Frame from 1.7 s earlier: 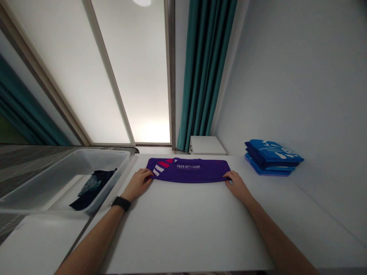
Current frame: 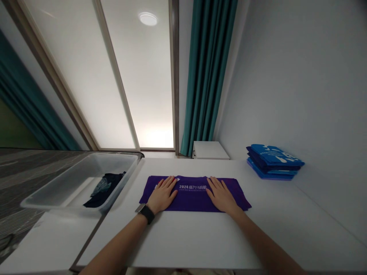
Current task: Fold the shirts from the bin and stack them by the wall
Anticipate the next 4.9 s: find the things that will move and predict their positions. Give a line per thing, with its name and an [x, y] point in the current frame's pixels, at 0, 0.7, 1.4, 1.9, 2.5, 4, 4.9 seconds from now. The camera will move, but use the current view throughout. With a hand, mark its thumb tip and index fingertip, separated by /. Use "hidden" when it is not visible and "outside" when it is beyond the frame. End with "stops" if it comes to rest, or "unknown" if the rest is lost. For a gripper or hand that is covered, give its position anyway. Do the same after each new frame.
purple printed T-shirt: [194, 193] [195, 201] [196, 203] [197, 201] stops
left hand: [176, 191]/[179, 180] [173, 195]/[176, 184] [144, 203]/[151, 194] [140, 211]/[143, 212] [144, 211]/[146, 207] [149, 191]/[154, 182] [152, 196]/[153, 185]
right hand: [207, 190]/[206, 179] [210, 195]/[209, 183] [156, 195]/[151, 193] [155, 189]/[155, 190] [157, 187]/[155, 184] [179, 179]/[176, 177] [173, 189]/[175, 178]

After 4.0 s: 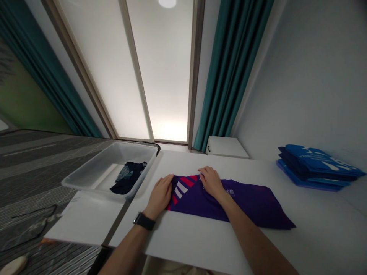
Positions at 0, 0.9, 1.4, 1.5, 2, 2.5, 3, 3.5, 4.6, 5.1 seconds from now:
purple printed T-shirt: [224, 199] [222, 199] [221, 199] [220, 198] [211, 197] [208, 195] stops
left hand: [171, 184]/[176, 175] [174, 189]/[174, 178] [184, 190]/[184, 175] [189, 194]/[190, 179] [182, 195]/[183, 181] [216, 190]/[220, 181] [251, 189]/[254, 187] [255, 191]/[253, 191] [236, 178]/[236, 178] [201, 171]/[202, 171]
right hand: [201, 175]/[197, 172] [195, 184]/[196, 173] [199, 184]/[200, 173] [199, 184]/[200, 173] [206, 183]/[207, 173] [252, 192]/[243, 182] [268, 207]/[260, 191] [271, 215]/[260, 198] [273, 214]/[260, 198] [237, 190]/[230, 179]

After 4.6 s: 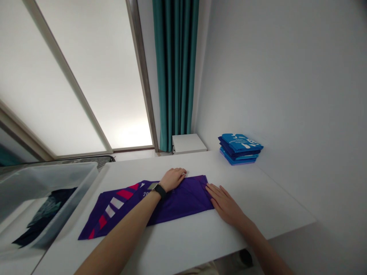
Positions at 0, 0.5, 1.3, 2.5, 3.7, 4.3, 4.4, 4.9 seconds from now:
left hand: [185, 175]/[186, 175] [150, 178]/[153, 177] [139, 186]/[141, 182] [139, 188]/[145, 180] [132, 188]/[140, 185] [133, 186]/[132, 194] [135, 187]/[133, 194] [137, 189]/[139, 190]
right hand: [213, 199]/[204, 188] [184, 187]/[180, 178] [187, 179]/[182, 176] [186, 184]/[175, 178] [185, 181]/[181, 181] [183, 180]/[183, 183] [182, 183]/[182, 184] [183, 185]/[182, 186]

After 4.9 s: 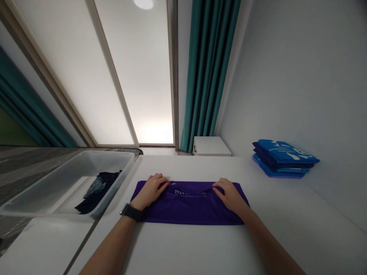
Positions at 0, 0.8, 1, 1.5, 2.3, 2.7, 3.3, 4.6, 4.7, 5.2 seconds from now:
left hand: [168, 183]/[169, 185] [167, 179]/[168, 180] [170, 180]/[170, 182] [178, 182]/[176, 184] [170, 178]/[171, 180] [186, 190]/[189, 180] [183, 193]/[183, 180] [194, 201]/[194, 184] [194, 200]/[193, 183] [191, 198]/[190, 183]
right hand: [214, 187]/[212, 189] [213, 185]/[210, 185] [213, 183]/[210, 185] [202, 184]/[203, 187] [209, 180]/[206, 178] [200, 185]/[196, 176] [210, 183]/[207, 175] [223, 179]/[217, 177] [219, 179]/[215, 176] [195, 192]/[195, 179]

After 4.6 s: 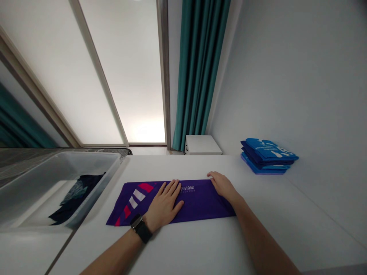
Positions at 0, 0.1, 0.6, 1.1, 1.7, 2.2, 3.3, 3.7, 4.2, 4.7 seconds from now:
purple printed T-shirt: [177, 200] [177, 200] [178, 201] [180, 201] [179, 201] [178, 198] [180, 199] [180, 202] [183, 201] [188, 201]
left hand: [183, 202]/[183, 185] [183, 201]/[182, 184] [180, 200]/[179, 183] [150, 199]/[153, 183] [151, 199]/[154, 183] [153, 207]/[152, 188] [173, 220]/[181, 200] [181, 219]/[182, 199] [186, 221]/[187, 199] [190, 227]/[191, 203]
right hand: [212, 178]/[207, 177] [209, 178]/[205, 175] [185, 192]/[185, 179] [185, 192]/[185, 179] [191, 193]/[194, 179] [195, 187]/[194, 175] [197, 177]/[204, 169] [189, 174]/[195, 166] [186, 174]/[190, 164] [184, 174]/[185, 163]

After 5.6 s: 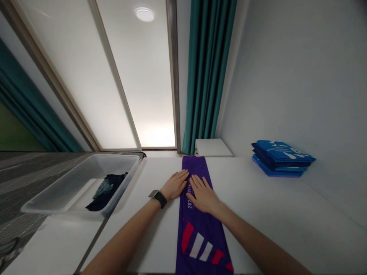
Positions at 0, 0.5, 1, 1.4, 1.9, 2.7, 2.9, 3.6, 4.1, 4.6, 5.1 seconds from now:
purple printed T-shirt: [198, 199] [198, 197] [198, 201] [199, 204] [200, 205] [199, 201] [199, 202] [198, 207] [198, 202] [198, 200] [197, 197]
left hand: [187, 182]/[191, 174] [186, 176]/[188, 169] [187, 202]/[189, 186] [190, 225]/[192, 201] [193, 246]/[198, 216] [190, 242]/[203, 228] outside/[206, 243] [192, 217]/[195, 221] [187, 199]/[188, 200] [185, 192]/[186, 193] [191, 214]/[197, 198]
right hand: [187, 193]/[189, 178] [182, 219]/[179, 197] [193, 209]/[192, 192] [197, 218]/[192, 200] [205, 238]/[197, 214] [216, 257]/[202, 231] outside/[206, 244] [216, 220]/[207, 207] [204, 203]/[201, 198] [204, 194]/[200, 196] [200, 192]/[198, 191]

